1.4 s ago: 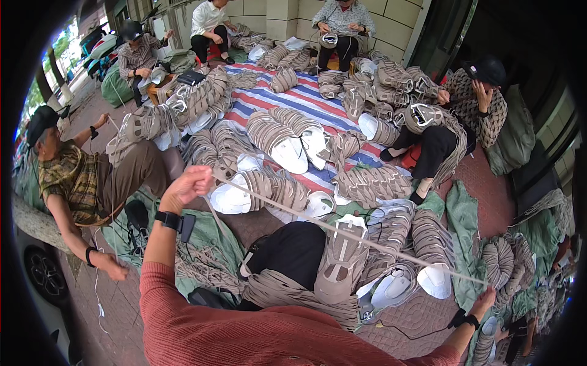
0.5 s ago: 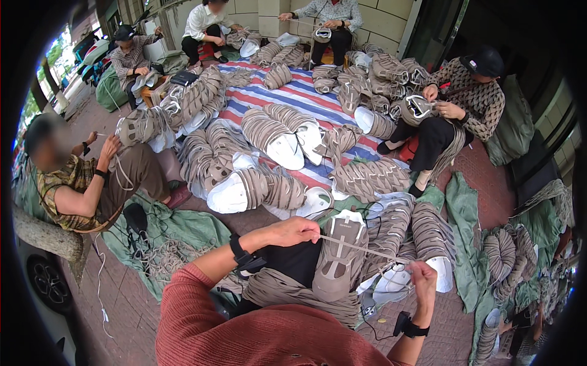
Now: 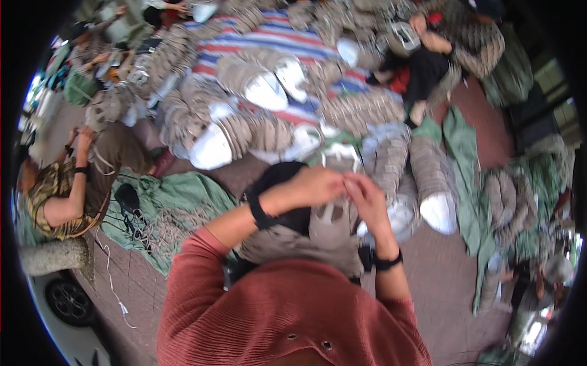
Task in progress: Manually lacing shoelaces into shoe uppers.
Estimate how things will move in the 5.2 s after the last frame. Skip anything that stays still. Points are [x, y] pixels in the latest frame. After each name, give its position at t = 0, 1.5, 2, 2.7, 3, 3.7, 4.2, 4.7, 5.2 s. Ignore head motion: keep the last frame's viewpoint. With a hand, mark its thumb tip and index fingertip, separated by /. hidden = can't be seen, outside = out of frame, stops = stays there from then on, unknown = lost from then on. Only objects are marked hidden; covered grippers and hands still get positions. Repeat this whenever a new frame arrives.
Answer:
taupe shoe upper: [334, 209] [339, 196] [337, 197] [335, 199] [337, 195] stops
taupe shoelace: [347, 183] [339, 196] [338, 198] [343, 196] [344, 192] [334, 184] [337, 188] stops
left hand: [345, 190]/[339, 188] [332, 190]/[325, 182] [331, 190]/[324, 183] [334, 189]/[333, 183] [333, 187]/[333, 184] [256, 129]/[258, 114] [117, 166]/[118, 165] [274, 122]/[278, 123] [315, 125]/[314, 136]
right hand: [349, 184]/[345, 177] [350, 197]/[351, 194] [348, 201]/[348, 198] [354, 197]/[354, 195] [354, 193]/[354, 191] [349, 195]/[347, 188] [431, 228]/[431, 228] [421, 184]/[429, 184] [366, 161]/[363, 162]

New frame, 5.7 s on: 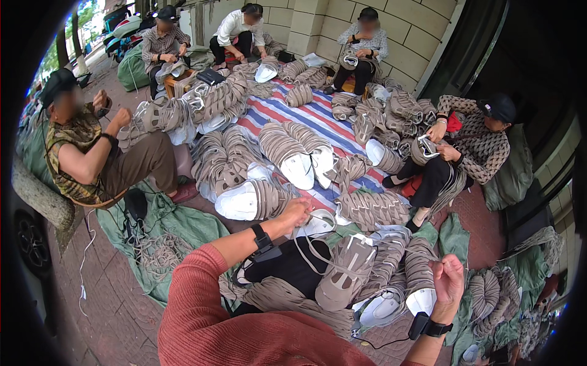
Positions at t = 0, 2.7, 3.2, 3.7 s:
taupe shoelace: [345, 271] [349, 267] [353, 268] [391, 237]
left hand: [309, 203]/[309, 210] [339, 260]/[335, 258] [350, 268]/[348, 261] [344, 275]/[344, 260]

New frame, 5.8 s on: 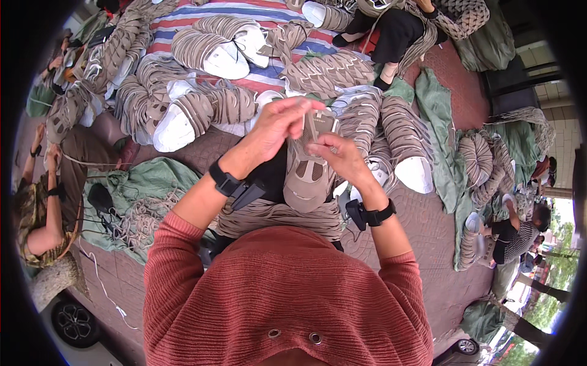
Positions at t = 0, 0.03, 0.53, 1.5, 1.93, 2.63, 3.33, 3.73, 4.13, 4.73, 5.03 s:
taupe shoelace: [313, 146] [313, 146] [308, 157] [301, 144] [303, 143] [301, 151] [298, 153] [300, 153] [298, 153] [301, 153] [305, 148]
left hand: [303, 104]/[315, 108] [298, 102]/[311, 105] [102, 162]/[100, 164] [293, 139]/[291, 144] [295, 145]/[293, 148] [289, 155]/[289, 154] [293, 158]/[293, 164] [294, 161]/[290, 165] [285, 158]/[285, 156] [294, 156]/[296, 145] [295, 156]/[302, 144]
right hand: [320, 148]/[319, 140] [315, 154]/[314, 148] [453, 216]/[454, 219] [307, 132]/[300, 145] [306, 143]/[305, 153] [311, 149]/[310, 144] [303, 156]/[302, 153] [305, 154]/[303, 150] [302, 153]/[302, 148] [306, 149]/[308, 147] [316, 126]/[314, 137]

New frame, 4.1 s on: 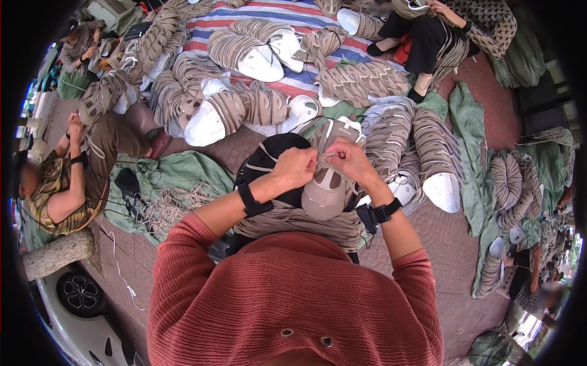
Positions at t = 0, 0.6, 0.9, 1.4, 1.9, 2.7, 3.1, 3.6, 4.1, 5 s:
taupe shoelace: [324, 160] [327, 160] [331, 155] [325, 158] [325, 154] [337, 160] [333, 165] [329, 163] [338, 163] [348, 166]
left hand: [310, 164]/[311, 162] [320, 163]/[323, 152] [321, 163]/[328, 151] [317, 165]/[318, 153] [316, 165]/[316, 152] [321, 166]/[324, 150] [323, 175]/[321, 167] [304, 168]/[309, 160] [306, 144]/[306, 140] [345, 154]/[344, 153]
right hand: [328, 160]/[328, 156] [333, 157]/[334, 155] [344, 135]/[341, 145] [326, 161]/[323, 155] [326, 161]/[323, 156] [460, 137]/[458, 134] [347, 153]/[346, 146] [336, 161]/[346, 159] [411, 126]/[411, 133] [426, 183]/[420, 189]

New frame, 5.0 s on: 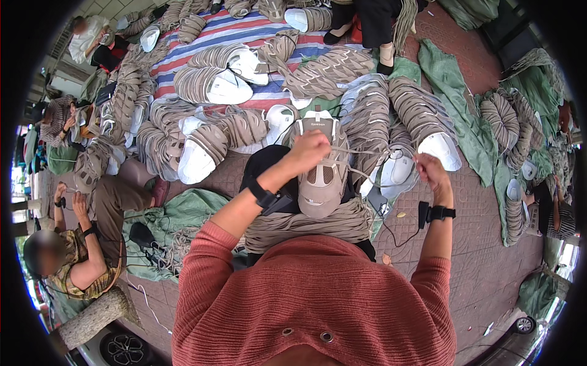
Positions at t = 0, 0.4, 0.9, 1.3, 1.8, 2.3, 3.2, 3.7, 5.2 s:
taupe shoelace: [338, 159] [321, 162] [317, 162] [325, 161] [322, 161] [330, 157] [326, 166] stops
left hand: [329, 149]/[328, 148] [175, 148]/[180, 152] [262, 161]/[257, 165] [320, 153]/[318, 146] [319, 167]/[323, 156] [331, 153]/[334, 148] [322, 159]/[328, 160] [327, 161]/[329, 159] [322, 174]/[318, 165]
right hand: [420, 151]/[416, 159] [406, 164]/[398, 166] [337, 168]/[341, 171] [339, 162]/[337, 164] [334, 168]/[333, 172] [338, 157]/[333, 163] [330, 170]/[331, 181] [330, 176]/[335, 183] [343, 176]/[339, 179]

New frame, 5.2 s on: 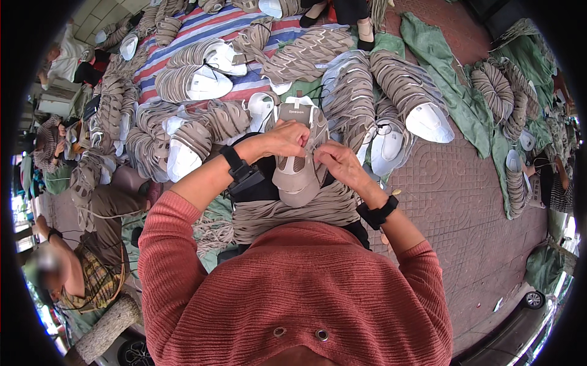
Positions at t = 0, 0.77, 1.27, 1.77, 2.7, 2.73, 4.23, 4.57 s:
taupe shoelace: [307, 150] [305, 153] [307, 151] [307, 151] [306, 143] [308, 141] [291, 144] [299, 146]
left hand: [302, 156]/[297, 147] [303, 154]/[301, 146] [305, 151]/[304, 145] [306, 149]/[306, 144] [299, 136]/[304, 136] [299, 137]/[304, 136] [266, 132]/[268, 115] [289, 144]/[291, 136]
right hand: [322, 156]/[319, 159] [316, 159]/[315, 163] [315, 156]/[315, 165] [317, 153]/[318, 163] [314, 146]/[316, 134] [314, 146]/[316, 135] [325, 153]/[312, 147] [321, 159]/[316, 153]

